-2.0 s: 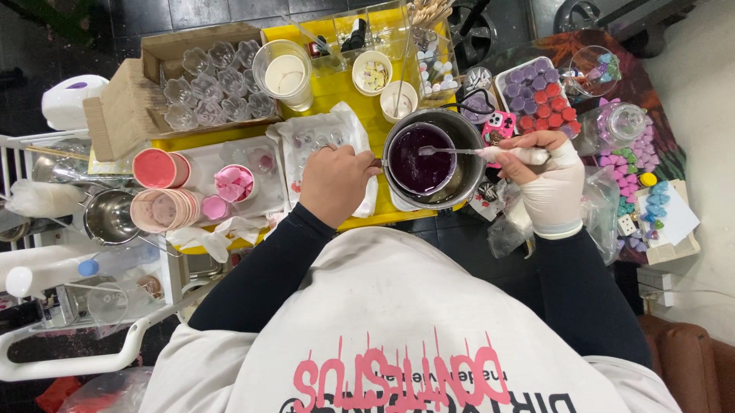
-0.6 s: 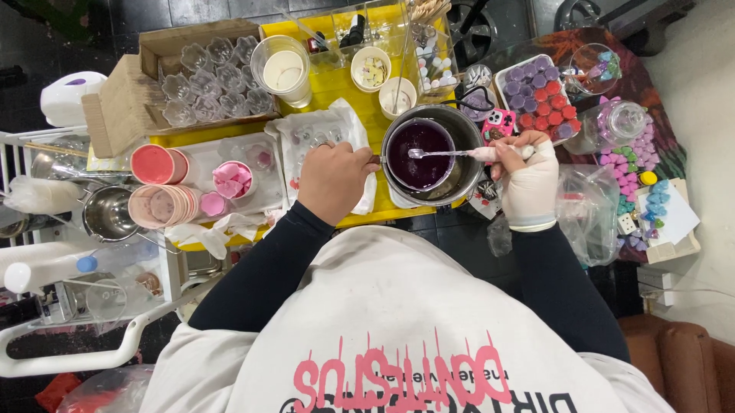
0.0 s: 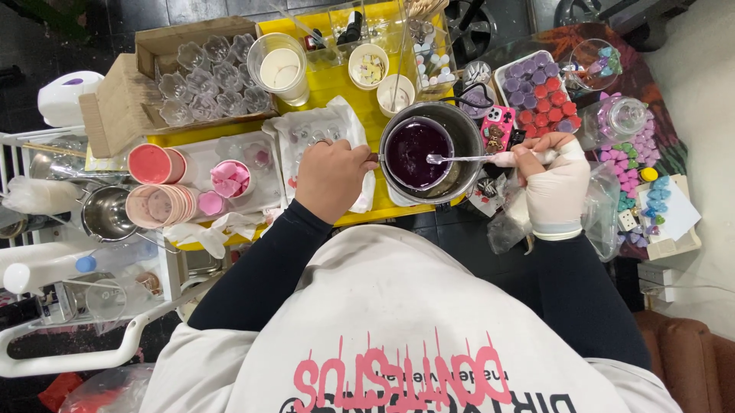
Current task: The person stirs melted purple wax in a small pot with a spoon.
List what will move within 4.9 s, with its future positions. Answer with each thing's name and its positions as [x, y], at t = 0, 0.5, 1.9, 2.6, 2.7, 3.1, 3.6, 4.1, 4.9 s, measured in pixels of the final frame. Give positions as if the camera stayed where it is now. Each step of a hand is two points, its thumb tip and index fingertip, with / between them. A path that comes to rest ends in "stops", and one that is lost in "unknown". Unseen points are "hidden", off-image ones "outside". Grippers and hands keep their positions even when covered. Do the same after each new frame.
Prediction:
metal spoon with white handle: [491, 158] [485, 147] [492, 180] [496, 148] [496, 157] [481, 182] [477, 164] [466, 174] [473, 177]
right hand: [518, 149]/[537, 147] [517, 143]/[535, 133] [506, 197]/[515, 198] [511, 146]/[523, 139] [510, 153]/[520, 142] [499, 170]/[508, 164] [479, 167]/[480, 159] [472, 168]/[479, 159] [481, 174]/[488, 166]

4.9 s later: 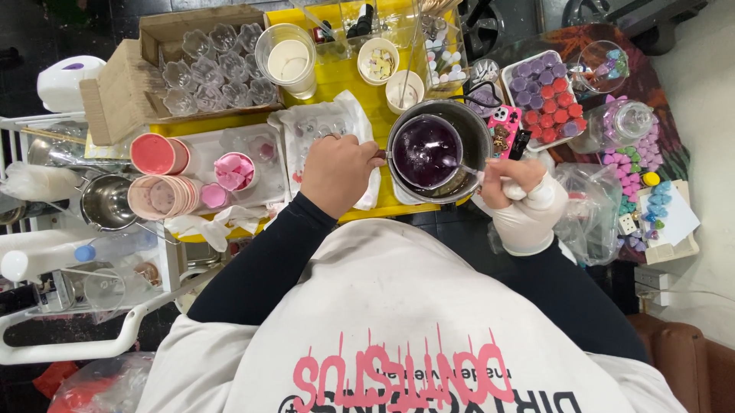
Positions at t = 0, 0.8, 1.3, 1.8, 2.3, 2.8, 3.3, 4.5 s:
metal spoon with white handle: [480, 174] [475, 159] [469, 163] [472, 170] [468, 143] [457, 101] [409, 113] [420, 114]
right hand: [488, 171]/[496, 163] [474, 161]/[482, 153] [472, 175]/[479, 171] [473, 178]/[480, 175] [470, 148]/[478, 137] [451, 78]/[465, 70] [393, 114]/[403, 99] [405, 108]/[420, 99]

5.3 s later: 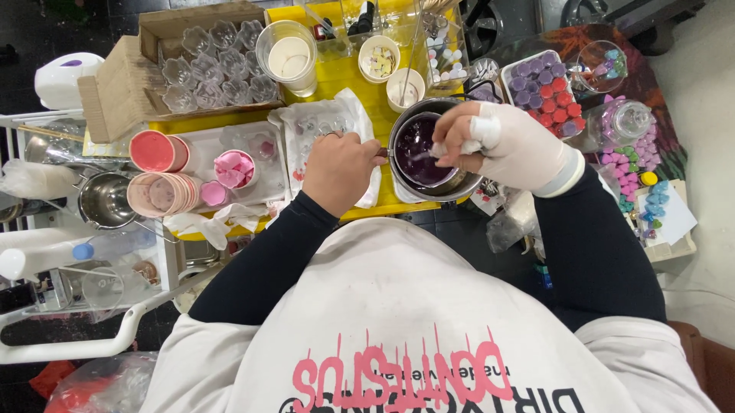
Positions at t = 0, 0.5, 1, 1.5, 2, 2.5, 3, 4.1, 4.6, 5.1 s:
metal spoon with white handle: [440, 150] [420, 128] [446, 93] [488, 122] [458, 124] [488, 115] [470, 164] [483, 159] [471, 181] [461, 138]
right hand: [447, 165]/[458, 156] [422, 138]/[432, 126] [444, 86]/[463, 65] [484, 109]/[506, 102] [454, 128]/[470, 122] [490, 102]/[507, 99] [464, 158]/[481, 159] [483, 151]/[492, 148] [465, 177]/[472, 170] [465, 145]/[475, 138]

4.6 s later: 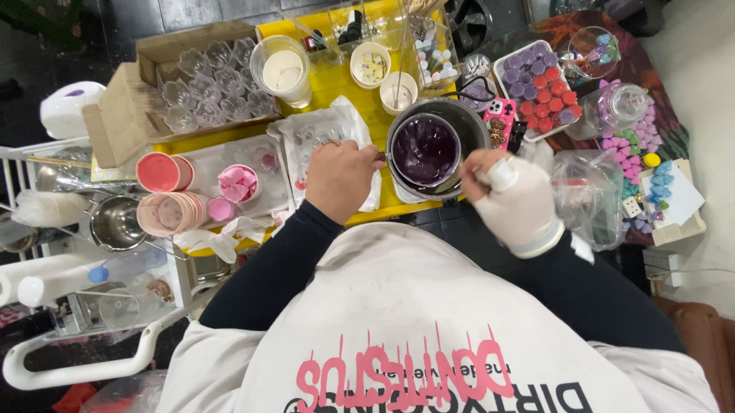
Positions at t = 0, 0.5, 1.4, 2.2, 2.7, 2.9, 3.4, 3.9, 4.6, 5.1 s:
metal spoon with white handle: [469, 178] [456, 137] [458, 171] [459, 186] [458, 186] [435, 209] [453, 205] [435, 196] [407, 204] [403, 197]
small wax pot with wooden handle: [426, 149] [425, 146] [425, 146] [418, 159] [410, 173] [407, 175] [403, 176] [391, 176] stops
left hand: [382, 163]/[372, 161] [380, 160]/[371, 160] [381, 161]/[372, 154] [371, 172]/[367, 165] [363, 182]/[346, 175] [359, 183]/[343, 182] [343, 182]/[313, 158] [320, 177]/[313, 177] [319, 178]/[312, 178] [325, 179]/[316, 177]
right hand: [463, 175]/[470, 167] [460, 144]/[469, 136] [462, 174]/[470, 175] [461, 196]/[467, 191] [466, 197]/[470, 194] [439, 221]/[445, 216] [465, 218]/[465, 216] [441, 207]/[448, 202] [415, 216]/[425, 215] [408, 205]/[419, 203]

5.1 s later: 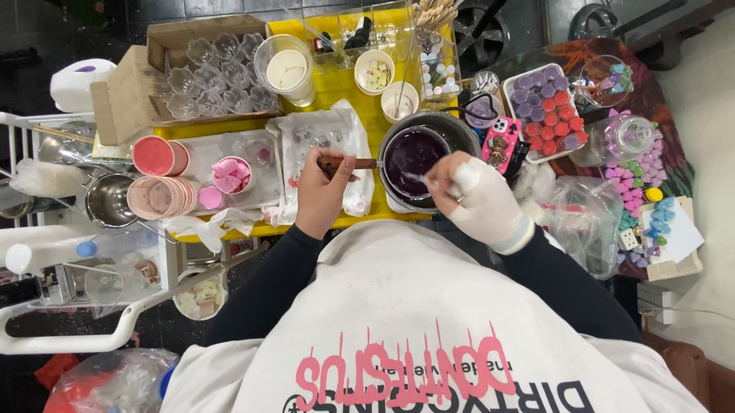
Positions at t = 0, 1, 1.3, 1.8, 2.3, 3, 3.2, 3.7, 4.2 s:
metal spoon with white handle: [430, 181] [427, 175] [459, 177] [460, 178] [456, 179] [426, 180] [445, 163] stops
right hand: [433, 190]/[446, 188] [428, 185]/[435, 177] [463, 176]/[466, 168] [462, 179]/[471, 168] [455, 177]/[462, 171] [429, 196]/[432, 189] [444, 176]/[448, 173] [444, 173]/[452, 171] [449, 168]/[454, 164]

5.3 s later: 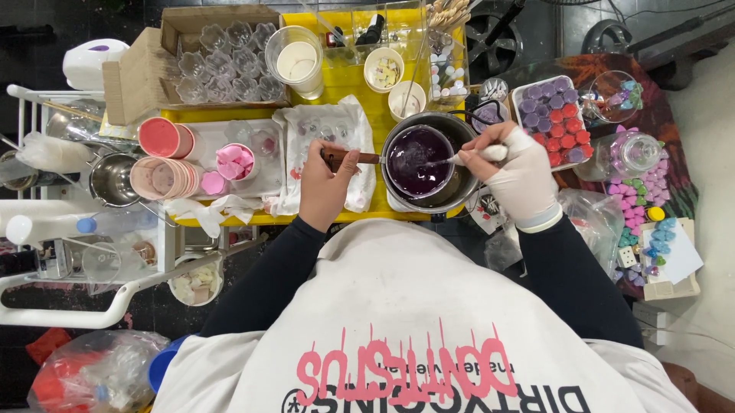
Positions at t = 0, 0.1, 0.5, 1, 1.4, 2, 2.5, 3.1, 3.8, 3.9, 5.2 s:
metal spoon with white handle: [462, 158] [467, 151] [466, 158] [460, 176] [480, 190] [482, 154] [489, 160] [490, 152] [495, 149] [497, 154] [463, 134]
right hand: [466, 153]/[477, 146] [477, 147]/[485, 138] [480, 145]/[481, 143] [477, 194]/[475, 194] [504, 209]/[498, 210] [506, 148]/[514, 143] [503, 147]/[512, 143] [515, 140]/[529, 136] [522, 148]/[531, 143] [524, 153]/[536, 148] [479, 143]/[480, 136]

